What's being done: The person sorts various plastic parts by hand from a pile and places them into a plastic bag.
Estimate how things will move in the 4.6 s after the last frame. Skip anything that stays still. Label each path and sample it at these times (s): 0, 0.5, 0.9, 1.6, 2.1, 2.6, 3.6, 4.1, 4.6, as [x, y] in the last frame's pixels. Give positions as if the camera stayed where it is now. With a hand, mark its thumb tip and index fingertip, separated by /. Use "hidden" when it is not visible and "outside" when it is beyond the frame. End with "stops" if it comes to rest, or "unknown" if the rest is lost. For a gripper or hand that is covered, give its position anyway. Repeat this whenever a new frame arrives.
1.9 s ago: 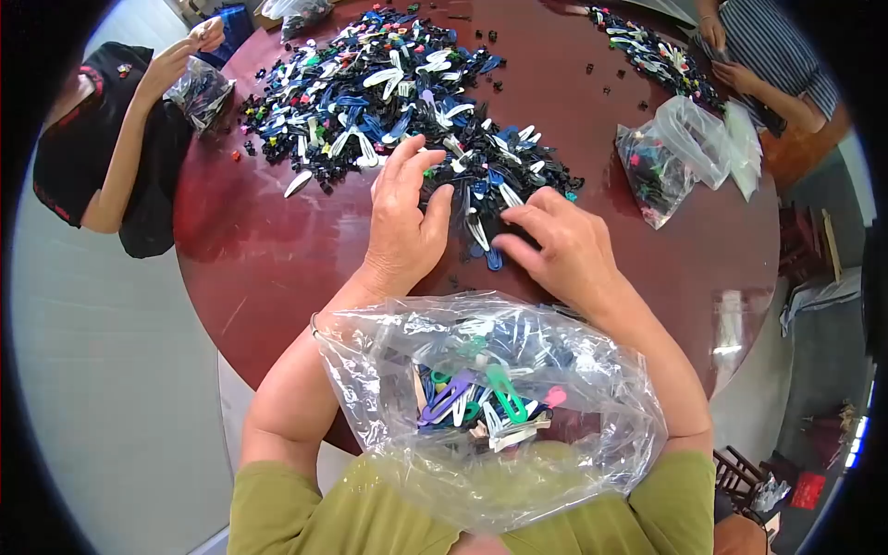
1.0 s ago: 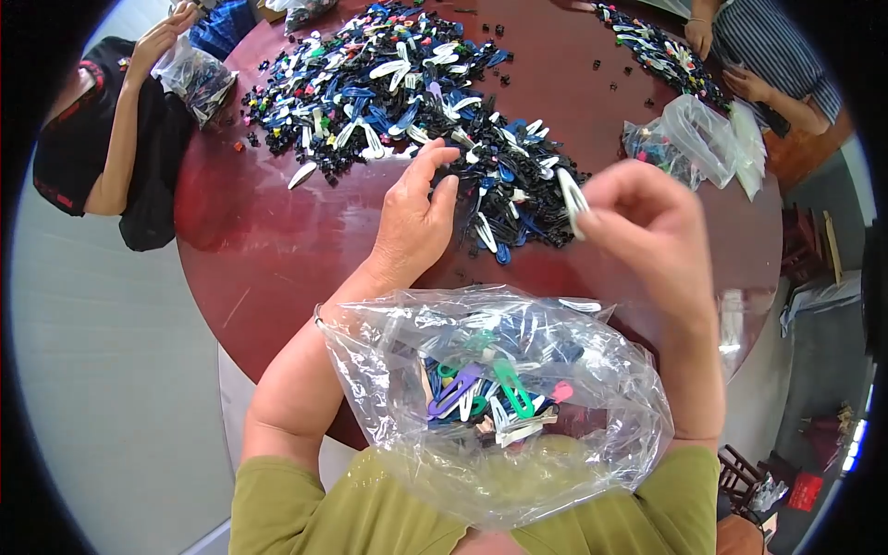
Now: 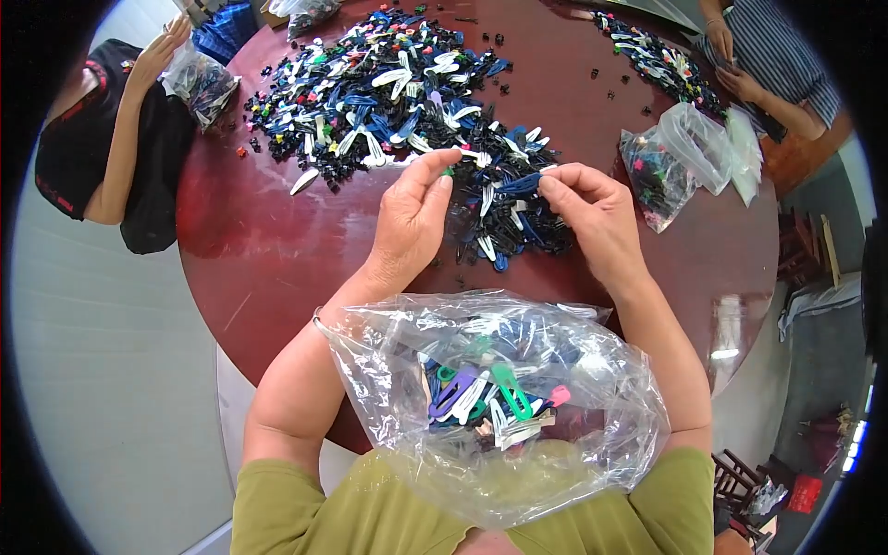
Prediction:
blue snap hair clip: [519, 185] [500, 292] [473, 406] [473, 406] hidden hidden hidden hidden hidden
blue snap hair clip: hidden hidden [526, 226] [550, 199] [469, 400] [469, 400] [469, 400] [469, 400] hidden
white snap hair clip: [487, 248] [487, 248] [487, 248] [487, 248] [487, 248] [487, 248] [516, 211] [525, 200] [451, 413]
left hand: [443, 180]/[458, 154] [443, 184]/[451, 159] [452, 194]/[460, 164] [458, 194]/[463, 165] [460, 194]/[469, 168] [449, 186]/[449, 162] [469, 225]/[469, 176] [465, 215]/[451, 162] [478, 263]/[450, 167]
right hand: [543, 181]/[536, 184] [584, 295]/[584, 283] [542, 241]/[548, 235] [561, 222]/[561, 222] [518, 235]/[521, 225] [530, 222]/[537, 222] [500, 254]/[521, 243] [556, 201]/[555, 200] [538, 244]/[540, 234]

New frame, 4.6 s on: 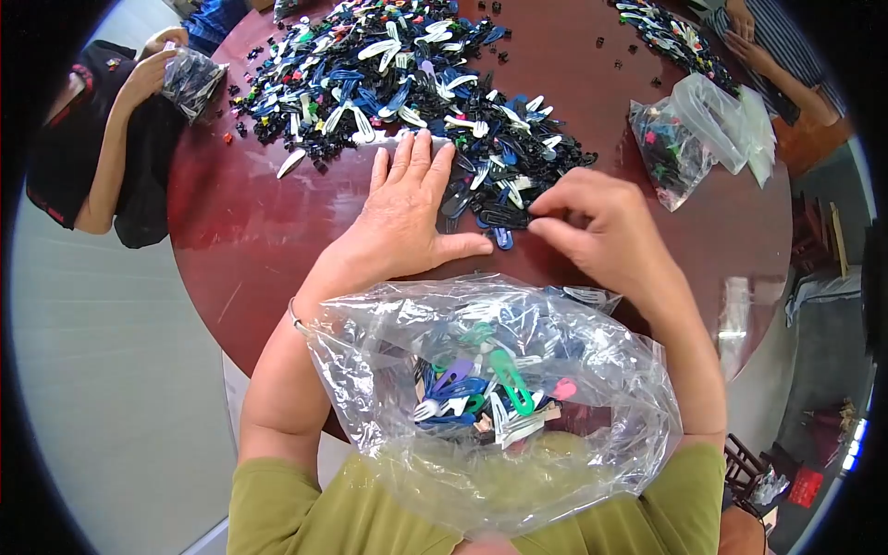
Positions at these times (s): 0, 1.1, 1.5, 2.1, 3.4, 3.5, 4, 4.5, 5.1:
clear plastic bag: [495, 398] [495, 398] [495, 398] [495, 398] [495, 398] [495, 398] [488, 416] [489, 408] [489, 408]
narrow black hair clip: hidden hidden hidden hidden [540, 267] [540, 267] [540, 267] [540, 267] [521, 251]
left hand: [476, 243]/[443, 140] [443, 238]/[414, 189] [469, 216]/[452, 178] [475, 192]/[464, 158] [482, 196]/[466, 193] [491, 245]/[484, 233] [424, 410]/[467, 383] [422, 260]/[410, 239] [485, 233]/[470, 223]
right hand: [541, 222]/[544, 211] [532, 210]/[534, 203] [561, 316]/[562, 291] [531, 207]/[533, 195] [535, 231]/[544, 224] [545, 253]/[551, 240] [539, 254]/[543, 237] [567, 278]/[576, 253] [545, 255]/[551, 237]

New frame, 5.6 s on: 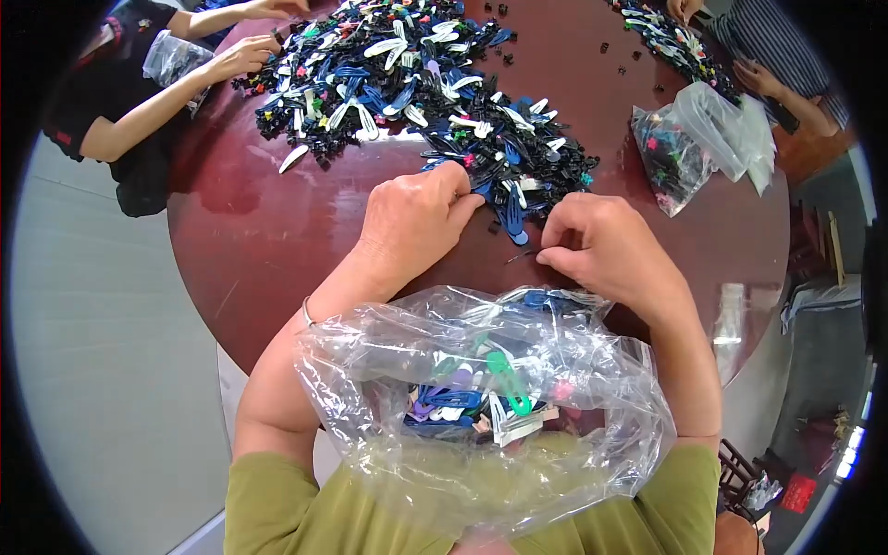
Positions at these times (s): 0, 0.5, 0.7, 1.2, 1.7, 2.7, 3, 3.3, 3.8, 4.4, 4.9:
blue snap hair clip: [515, 226] [515, 226] [515, 226] [515, 226] [511, 242] [455, 391] [455, 391] [455, 391] hidden hidden hidden
blue snap hair clip: hidden hidden hidden hidden hidden hidden [528, 224] [537, 226] [565, 188] [562, 328] [550, 355]
left hand: [475, 201]/[455, 194] [472, 194]/[453, 178] [475, 190]/[464, 175] [477, 202]/[471, 187] [481, 205]/[474, 186] [468, 179]/[464, 172] [473, 183]/[464, 169] [454, 164]/[442, 143] [474, 186]/[471, 139] [436, 155]/[440, 121] [459, 182]/[443, 147]
right hand: [554, 252]/[552, 239] [582, 241]/[579, 222] [531, 223]/[544, 203] [550, 193]/[566, 198] [550, 265]/[555, 240] [533, 219]/[540, 214] [557, 196]/[561, 192] [548, 244]/[551, 229] [582, 195]/[582, 194] [602, 180]/[606, 158] [564, 381]/[565, 327]

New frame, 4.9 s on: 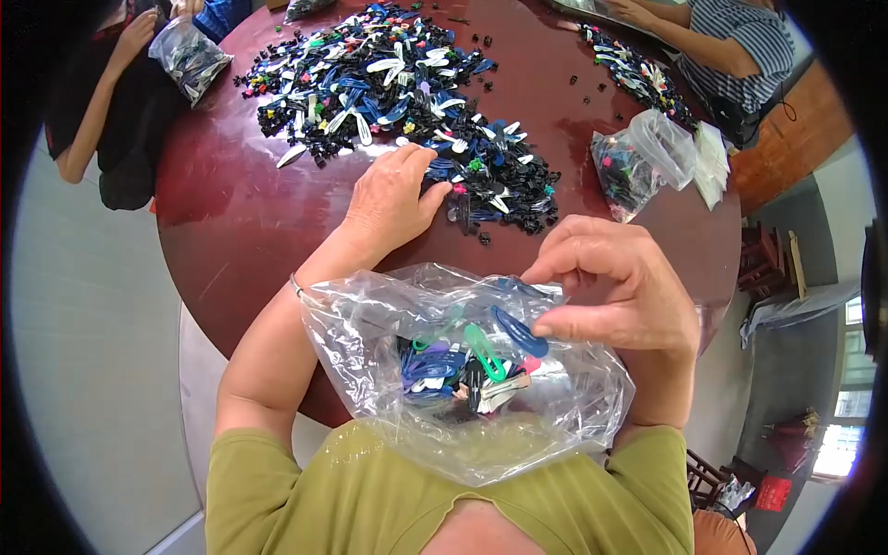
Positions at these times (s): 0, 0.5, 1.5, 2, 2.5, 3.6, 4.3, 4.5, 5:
blue snap hair clip: [519, 332] [471, 389] stops
left hand: [442, 186]/[431, 156] [448, 195]/[432, 155] [455, 208]/[447, 160] [449, 188]/[448, 152] [451, 165]/[449, 135] [452, 176]/[425, 132] [429, 154]/[401, 108] [474, 212]/[403, 131] [460, 203]/[404, 118]
right hand: [538, 328]/[536, 283] [553, 325]/[542, 266] [504, 227]/[517, 145] [483, 204]/[495, 138] [471, 197]/[476, 145] [499, 144]/[502, 113] [526, 135]/[520, 111] [508, 132]/[514, 109] [457, 151]/[446, 113]

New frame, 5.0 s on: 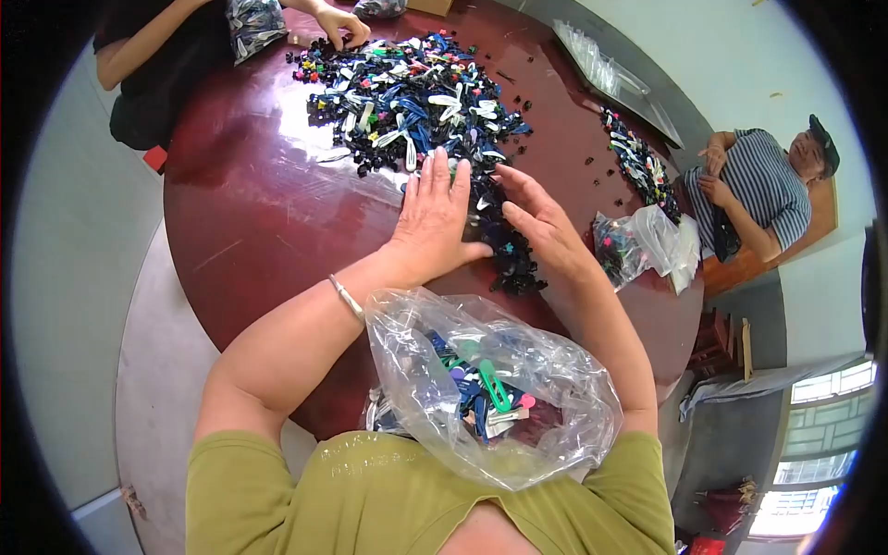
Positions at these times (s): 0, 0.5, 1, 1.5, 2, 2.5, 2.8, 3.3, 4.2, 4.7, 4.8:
long white rectangular hair clip: hidden hidden hidden hidden hidden hidden hidden hidden [468, 238] [484, 239] [487, 236]
left hand: [484, 250]/[461, 159] [480, 193]/[429, 146] [480, 181]/[464, 150] [472, 176]/[471, 153] [447, 182]/[430, 149] [437, 162]/[432, 144] [444, 166]/[442, 153] [430, 206]/[424, 188] [454, 252]/[444, 232] [453, 244]/[451, 231] [448, 234]/[445, 223]
right hand: [503, 206]/[498, 168] [507, 272]/[532, 200] [498, 219]/[516, 168] [489, 192]/[492, 166] [512, 305]/[533, 239] [509, 239]/[529, 204] [507, 267]/[510, 262] [505, 257]/[513, 258] [487, 249]/[488, 232] [484, 244]/[492, 234] [490, 239]/[496, 230]

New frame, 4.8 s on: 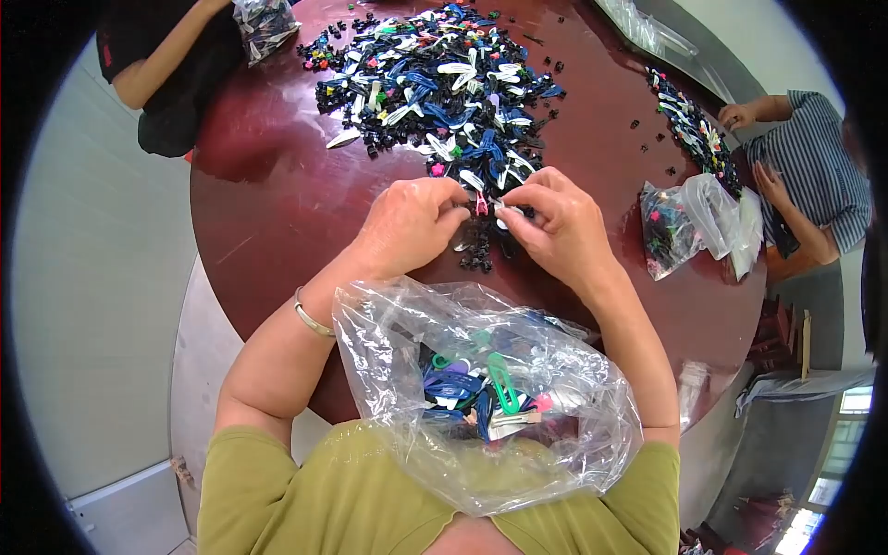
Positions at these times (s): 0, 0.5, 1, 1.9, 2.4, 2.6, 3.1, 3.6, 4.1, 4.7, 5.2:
long white rectangular hair clip: [511, 211] [538, 208] [475, 408] [475, 408] [475, 408] [475, 408] [475, 408] hidden hidden hidden hidden
blue snap hair clip: hidden hidden hidden [501, 210] [466, 431] stops
black snap hair clip: hidden hidden hidden hidden hidden [500, 240] [532, 343] [480, 409] [480, 409] hidden hidden
white snap hair clip: hidden hidden hidden hidden hidden hidden hidden hidden [512, 222] [512, 222] [497, 209]
left hand: [460, 211]/[458, 199] [448, 201]/[445, 187] [447, 245]/[444, 231] [450, 235]/[443, 232] [457, 231]/[452, 233] [461, 232]/[457, 231] [441, 182]/[429, 146] [473, 202]/[474, 157] [469, 208]/[446, 150] [483, 262]/[457, 153] [470, 211]/[450, 155]
right hand: [505, 215]/[512, 205] [542, 181]/[539, 169] [527, 229]/[520, 216] [525, 223]/[528, 221] [524, 245]/[525, 231] [509, 232]/[507, 223] [560, 320]/[560, 306] [512, 255]/[527, 249] [574, 265]/[580, 263] [508, 282]/[524, 273] [507, 224]/[515, 218]

